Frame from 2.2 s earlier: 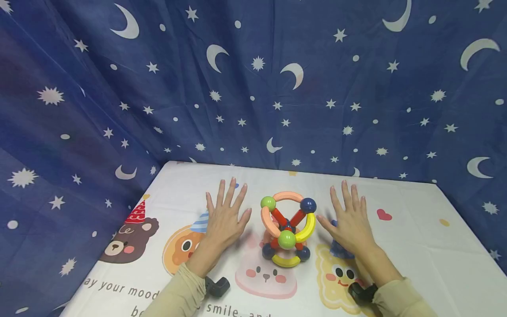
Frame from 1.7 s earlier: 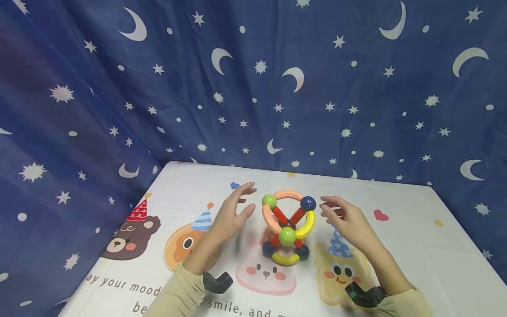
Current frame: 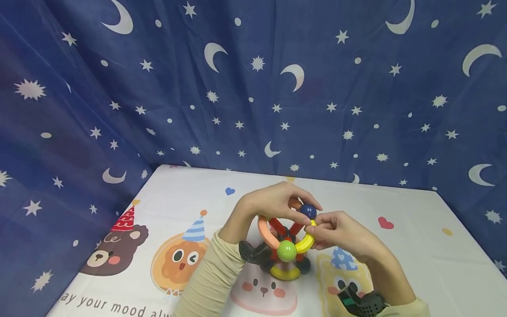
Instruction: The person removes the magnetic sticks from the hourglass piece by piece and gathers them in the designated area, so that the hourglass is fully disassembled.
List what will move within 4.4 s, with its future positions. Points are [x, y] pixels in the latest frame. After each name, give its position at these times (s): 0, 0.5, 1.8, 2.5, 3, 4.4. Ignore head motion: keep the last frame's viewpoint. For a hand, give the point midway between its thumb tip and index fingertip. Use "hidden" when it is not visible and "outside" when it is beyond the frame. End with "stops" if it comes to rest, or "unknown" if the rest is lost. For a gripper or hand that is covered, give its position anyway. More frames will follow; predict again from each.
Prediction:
yellow curved magnetic stick: [307, 241] [308, 240] [310, 240] [310, 239] [313, 238] [337, 223]
left hand: [314, 218] [315, 216] [302, 215] [297, 255] stops
right hand: [308, 235] [308, 234] [309, 235] [310, 236] [311, 235] [334, 214]

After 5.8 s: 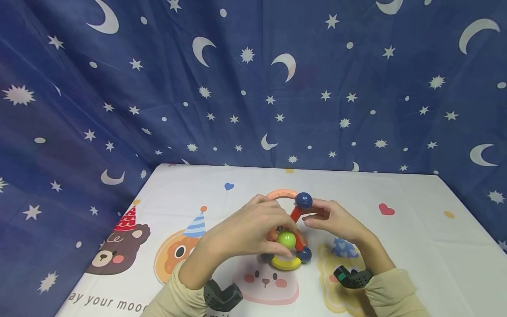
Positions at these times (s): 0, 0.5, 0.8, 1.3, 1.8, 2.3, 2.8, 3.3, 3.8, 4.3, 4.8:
left hand: [294, 249] [294, 244] [293, 243] [263, 208] [283, 219] [291, 218] [289, 227] [287, 228] [288, 227] [287, 230] [286, 231]
right hand: [300, 214] [285, 224] [282, 227] [279, 226] [292, 220] [303, 202] [299, 204] stops

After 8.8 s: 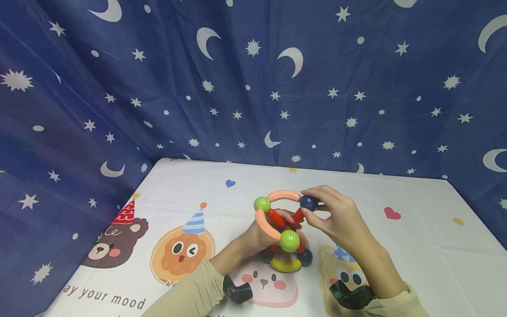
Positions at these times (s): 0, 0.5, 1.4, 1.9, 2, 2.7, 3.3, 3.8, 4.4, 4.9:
dark blue magnetic ball: [309, 203] [309, 203] [347, 184] [351, 185] [352, 185] [353, 198] [353, 206] [352, 206] [351, 206] [348, 209]
right hand: [302, 204] [302, 204] [341, 184] [344, 186] [346, 186] [350, 196] [352, 205] [352, 206] [354, 203] [319, 181]

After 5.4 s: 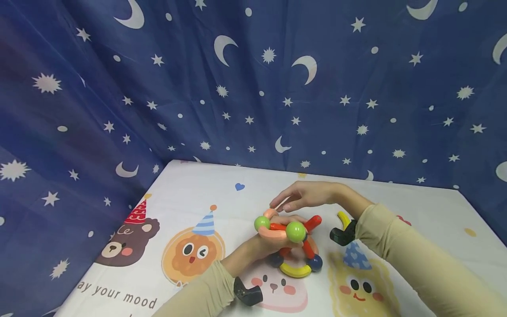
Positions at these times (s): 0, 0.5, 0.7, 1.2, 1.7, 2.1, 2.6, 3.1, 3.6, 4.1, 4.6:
peach curved magnetic stick: [270, 212] [269, 213] [271, 211] [277, 201] [278, 200] [279, 197] [278, 195] [279, 194] [279, 192] [280, 184] [313, 184]
left hand: [305, 235] [305, 240] [306, 240] [305, 230] [310, 232] [311, 231] [312, 232] [313, 232] stops
right hand: [277, 209] [270, 216] [272, 214] [276, 202] [278, 201] [278, 198] [277, 192] [277, 190] [275, 189] [278, 181] [316, 179]

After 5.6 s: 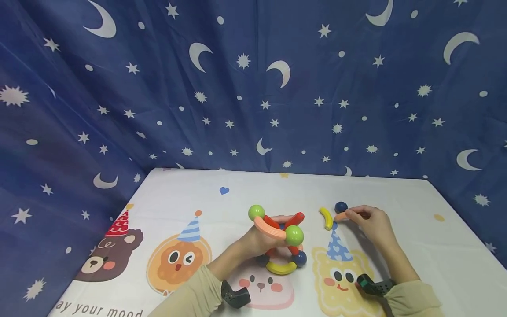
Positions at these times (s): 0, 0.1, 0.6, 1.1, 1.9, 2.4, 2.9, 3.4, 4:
peach curved magnetic stick: [344, 217] [343, 217] [343, 221] [340, 222] [338, 220] [335, 217] [334, 215] [331, 212] [331, 212]
right hand: [345, 211] [345, 212] [343, 220] [341, 221] [336, 225] [335, 222] [317, 213] [286, 234] [289, 237]

